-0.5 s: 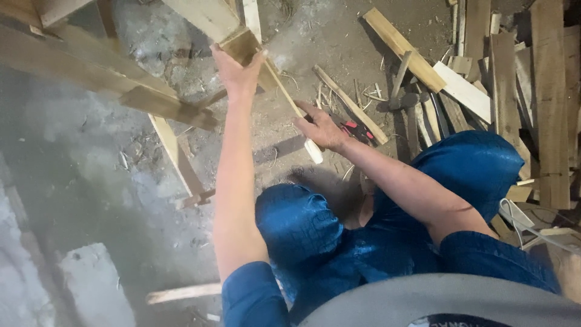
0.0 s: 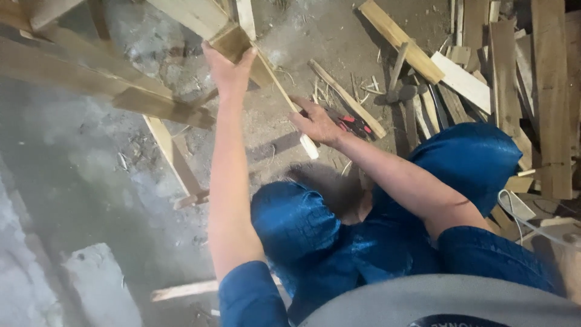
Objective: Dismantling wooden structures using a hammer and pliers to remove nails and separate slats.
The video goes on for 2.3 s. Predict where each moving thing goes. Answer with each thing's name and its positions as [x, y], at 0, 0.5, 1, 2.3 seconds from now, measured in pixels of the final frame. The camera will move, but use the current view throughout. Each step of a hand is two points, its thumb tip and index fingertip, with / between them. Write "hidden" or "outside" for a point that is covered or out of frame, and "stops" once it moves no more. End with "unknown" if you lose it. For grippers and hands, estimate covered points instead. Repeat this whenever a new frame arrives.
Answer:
thin pale wooden slat: [288, 101] [285, 103] [289, 105] [390, 108]
short brown wood piece: [231, 43] [228, 49] [231, 48] [374, 103]
left hand: [255, 52]/[207, 40] [251, 55]/[211, 42] [231, 53]/[209, 41] [356, 109]/[366, 103]
right hand: [293, 117]/[289, 98] [292, 119]/[287, 101] [293, 118]/[293, 101] [380, 108]/[402, 65]

